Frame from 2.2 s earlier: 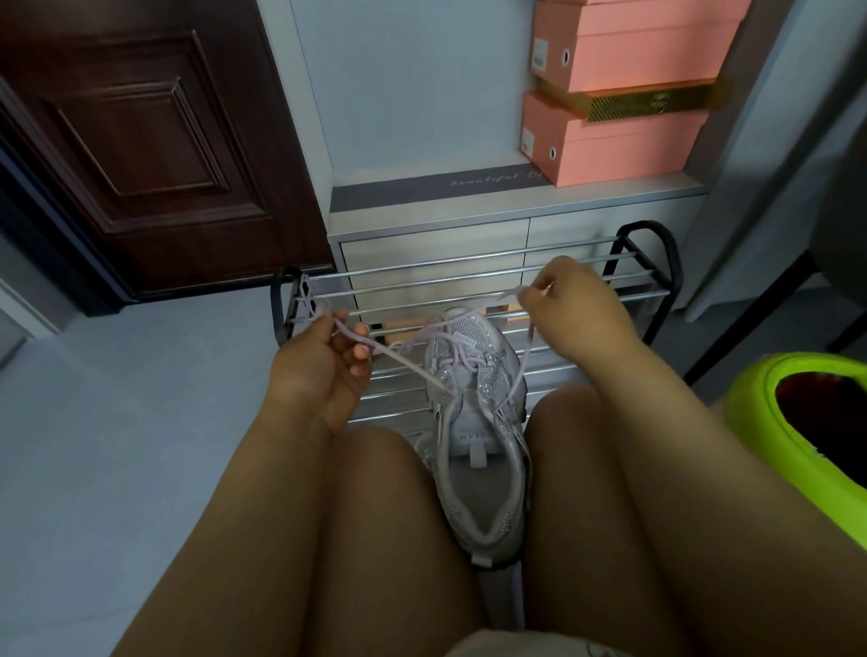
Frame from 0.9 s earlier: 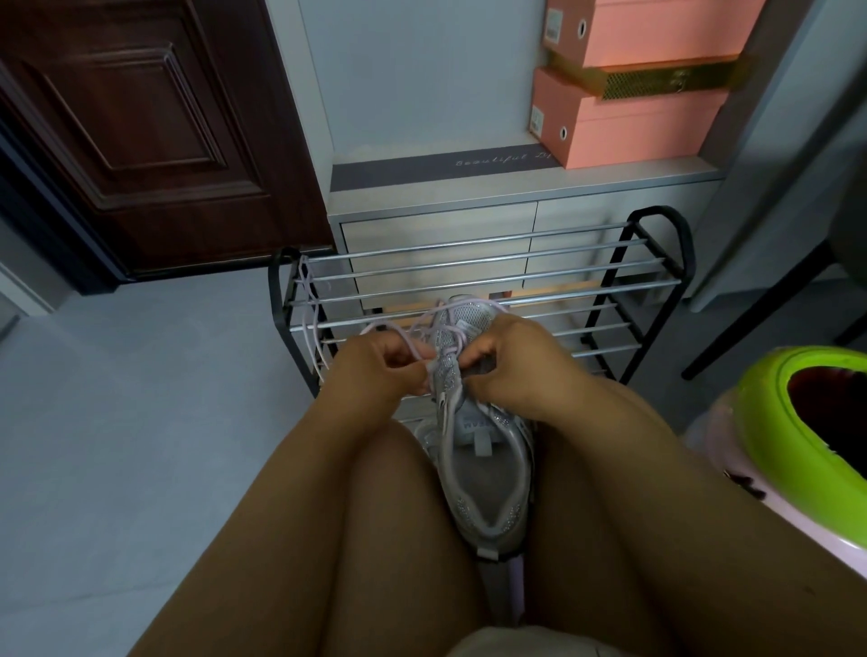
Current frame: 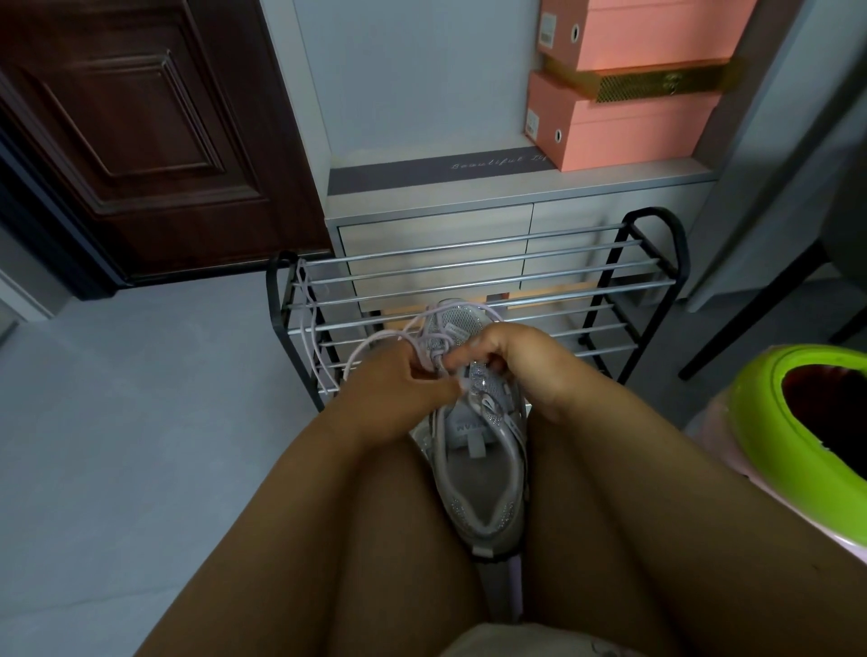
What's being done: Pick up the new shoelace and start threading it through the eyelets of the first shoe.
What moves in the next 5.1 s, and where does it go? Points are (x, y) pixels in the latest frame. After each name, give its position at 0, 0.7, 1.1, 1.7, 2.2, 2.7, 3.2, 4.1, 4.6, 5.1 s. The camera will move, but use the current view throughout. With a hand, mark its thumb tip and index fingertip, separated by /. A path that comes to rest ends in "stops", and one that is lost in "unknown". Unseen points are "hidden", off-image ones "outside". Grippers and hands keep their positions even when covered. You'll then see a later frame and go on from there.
pale lilac shoelace: (431, 329) (431, 331) (454, 331) (429, 329) (438, 342) (448, 361) (441, 351) (432, 341) (441, 351) (454, 340)
left hand: (463, 380)/(461, 380) (431, 371)/(435, 375) (432, 375)/(435, 370) (429, 375)/(435, 358) (428, 352)/(437, 364) (402, 338)/(417, 345) (401, 323)/(419, 344) (404, 333)/(416, 327) (419, 338)/(428, 349) (394, 254)/(408, 268)
right hand: (460, 365)/(447, 365) (447, 369)/(443, 370) (506, 303)/(511, 309) (448, 374)/(455, 375) (481, 439)/(481, 439) (514, 394)/(518, 408) (456, 353)/(461, 358) (442, 382)/(447, 382) (459, 366)/(461, 357) (477, 314)/(458, 281)

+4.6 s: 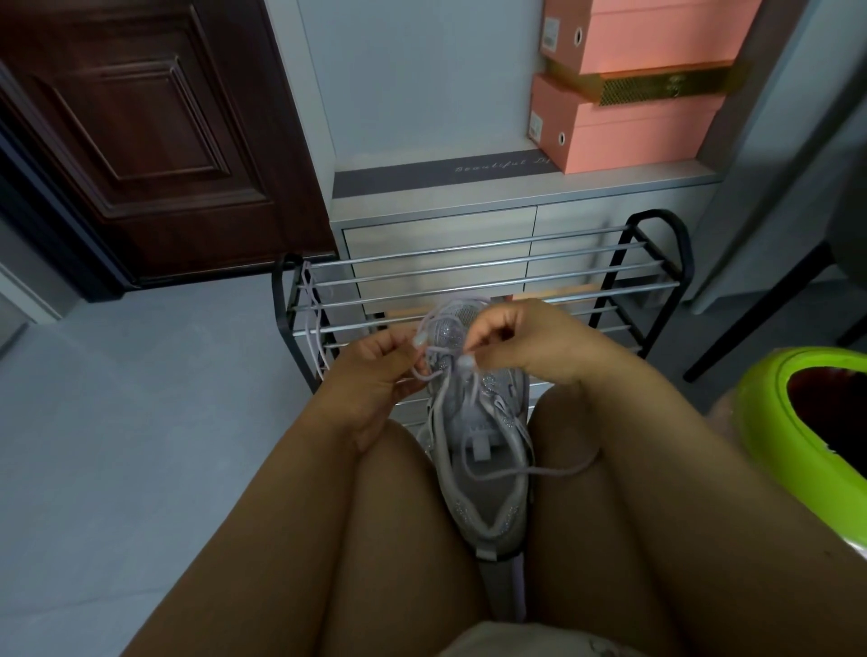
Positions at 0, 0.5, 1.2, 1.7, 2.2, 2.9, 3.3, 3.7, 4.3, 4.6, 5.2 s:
pale lilac shoelace: (444, 352) (458, 342) (511, 318) (459, 348) (505, 302) (480, 338) (514, 299) (525, 314) (518, 320) (518, 325) (516, 337)
grey sneaker: (477, 425) (477, 425) (477, 425) (477, 425) (477, 425) (477, 425) (496, 439) (502, 433) (486, 428) (487, 429) (493, 429)
left hand: (423, 339)/(432, 350) (399, 256)/(413, 270) (491, 340)/(456, 386) (356, 301)/(347, 323) (502, 353)/(507, 341) (450, 275)/(470, 289) (486, 359)/(481, 382) (495, 393)/(506, 368) (478, 361)/(498, 363) (454, 329)/(489, 354) (477, 374)/(490, 363)
right hand: (463, 367)/(464, 358) (481, 315)/(461, 283) (520, 276)/(522, 301) (522, 277)/(529, 292) (499, 248)/(506, 257) (497, 359)/(509, 362) (505, 353)/(503, 347) (515, 356)/(511, 350) (492, 362)/(499, 361) (463, 382)/(469, 373) (524, 411)/(492, 368)

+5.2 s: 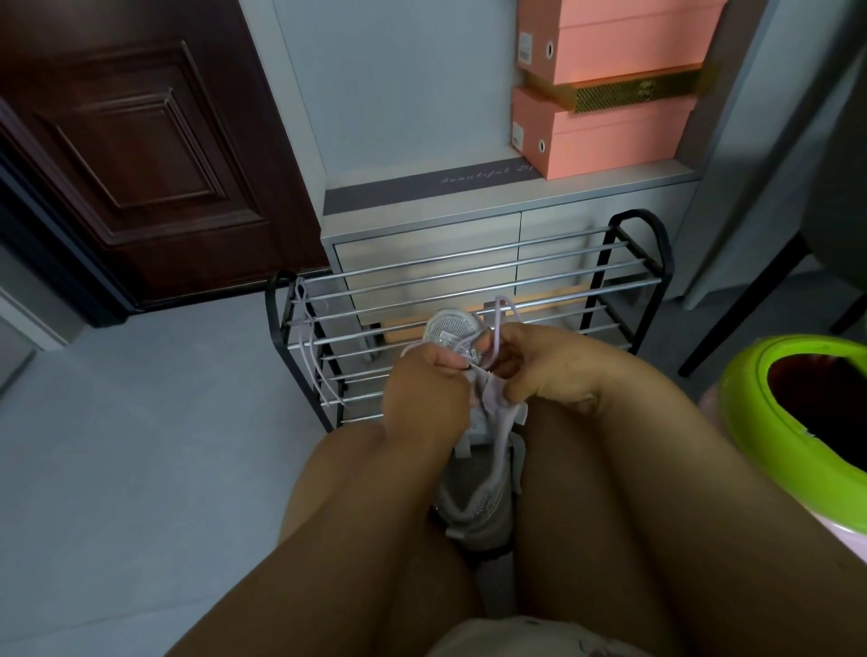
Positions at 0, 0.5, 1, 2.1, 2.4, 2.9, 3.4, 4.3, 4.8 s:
pale lilac shoelace: (493, 339) (485, 344) (452, 351) (422, 339) (417, 342) (432, 359) (418, 358) stops
grey sneaker: (477, 428) (476, 429) (461, 427) (463, 427) (462, 427) (460, 429) (452, 428) stops
left hand: (459, 376)/(469, 365) (463, 370)/(466, 383) (415, 326)/(423, 354) (236, 194)/(240, 203) (157, 207)/(158, 211) (346, 329)/(376, 334) (368, 328)/(396, 341) (419, 385)/(422, 379) (412, 385)/(400, 378)
right hand: (502, 409)/(473, 369) (506, 407)/(473, 371) (507, 404)/(473, 360) (510, 407)/(476, 359) (508, 405)/(478, 356) (499, 398)/(463, 342) (422, 401)/(441, 412) (438, 418)/(432, 400) (441, 419)/(434, 389)

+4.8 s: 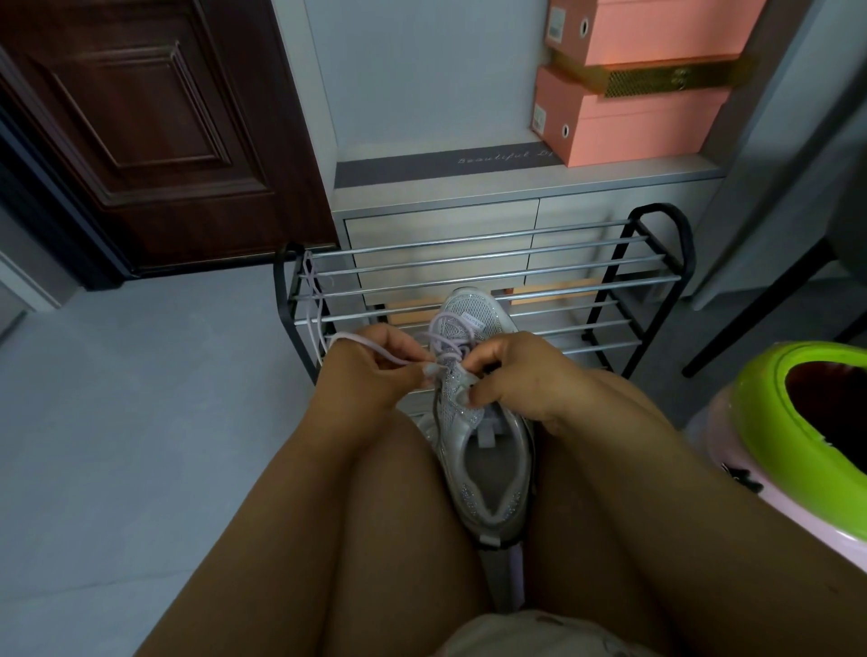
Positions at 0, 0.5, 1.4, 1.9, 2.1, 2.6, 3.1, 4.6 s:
pale lilac shoelace: (440, 345) (434, 343) (451, 345) (463, 344) (471, 355) (473, 341) (485, 356) (475, 359)
left hand: (432, 369)/(419, 361) (442, 367)/(433, 361) (457, 377)/(465, 371) (428, 379)/(443, 354) (428, 384)/(439, 355) (424, 389)/(428, 358) (416, 358)/(427, 351) (445, 186)/(482, 202)
right hand: (459, 405)/(453, 374) (437, 370)/(460, 386) (478, 388)/(459, 372) (502, 298)/(499, 312) (545, 270)/(550, 279) (562, 264)/(569, 289) (510, 358)/(517, 378) (474, 332)/(474, 347)

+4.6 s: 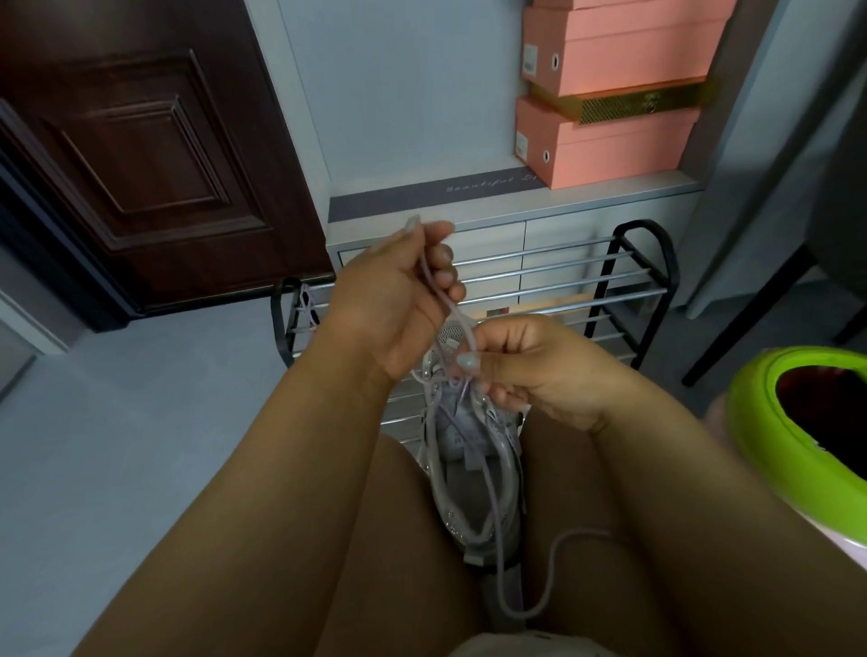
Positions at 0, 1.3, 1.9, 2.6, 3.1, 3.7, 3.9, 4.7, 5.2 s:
pale lilac shoelace: (458, 386) (461, 374) (464, 373) (458, 372) (478, 383) (459, 372) (453, 367) (422, 365) (422, 373)
left hand: (421, 226)/(455, 239) (466, 399)/(490, 406) (477, 395)/(495, 404) (321, 292)/(342, 293) (492, 406)/(478, 409) (405, 323)/(414, 329) (346, 291)/(356, 293) (395, 375)/(401, 366) (419, 407)/(418, 391)
right hand: (455, 361)/(458, 374) (471, 374)/(481, 390) (495, 421)/(479, 387) (503, 420)/(490, 376) (511, 420)/(491, 376) (509, 416)/(488, 373) (507, 420)/(488, 374) (406, 404)/(448, 424) (439, 418)/(444, 423)

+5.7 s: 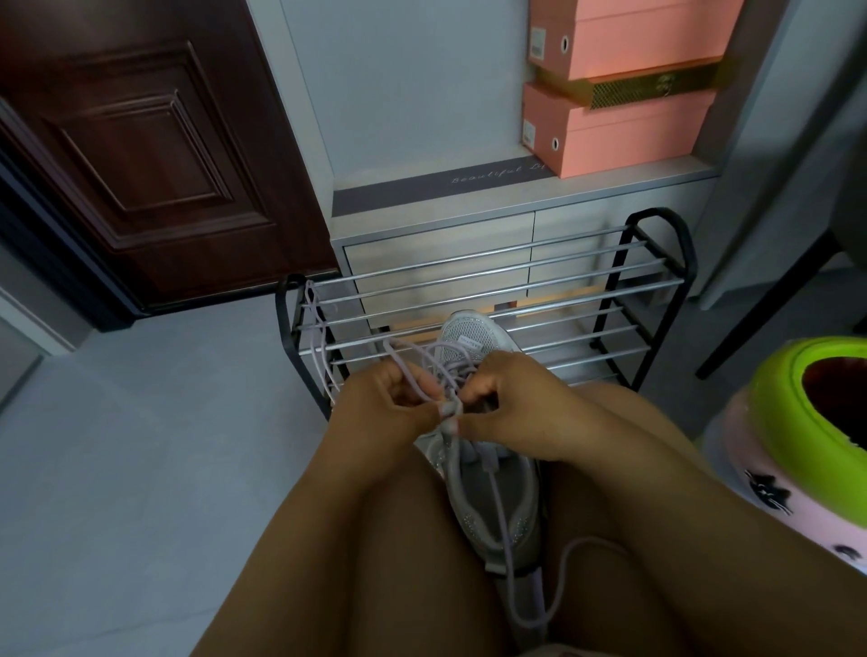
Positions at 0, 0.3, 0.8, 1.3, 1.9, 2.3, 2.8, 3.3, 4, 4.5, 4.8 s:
pale lilac shoelace: (440, 375) (437, 370) (441, 374) (442, 380) (455, 388) (454, 425) (453, 414) (465, 404) (472, 363) stops
grey sneaker: (486, 444) (486, 443) (486, 441) (485, 441) (486, 436) (487, 431) (485, 442) (486, 440) (489, 437) (503, 441) (509, 442)
left hand: (450, 409)/(442, 397) (450, 395)/(449, 395) (459, 429)/(451, 393) (445, 420)/(433, 379) (437, 423)/(438, 367) (427, 415)/(458, 405) (434, 388)/(456, 398) (426, 374)/(449, 391) (418, 268)/(446, 285) (502, 396)/(497, 431) (498, 414)/(509, 419)
right hand: (439, 422)/(465, 430) (453, 425)/(452, 420) (465, 400)/(460, 405) (457, 401)/(464, 414) (479, 421)/(487, 470) (450, 459)/(461, 500) (464, 425)/(434, 450) (479, 355)/(457, 366) (487, 388)/(480, 405) (503, 365)/(496, 362) (489, 379)/(492, 385)

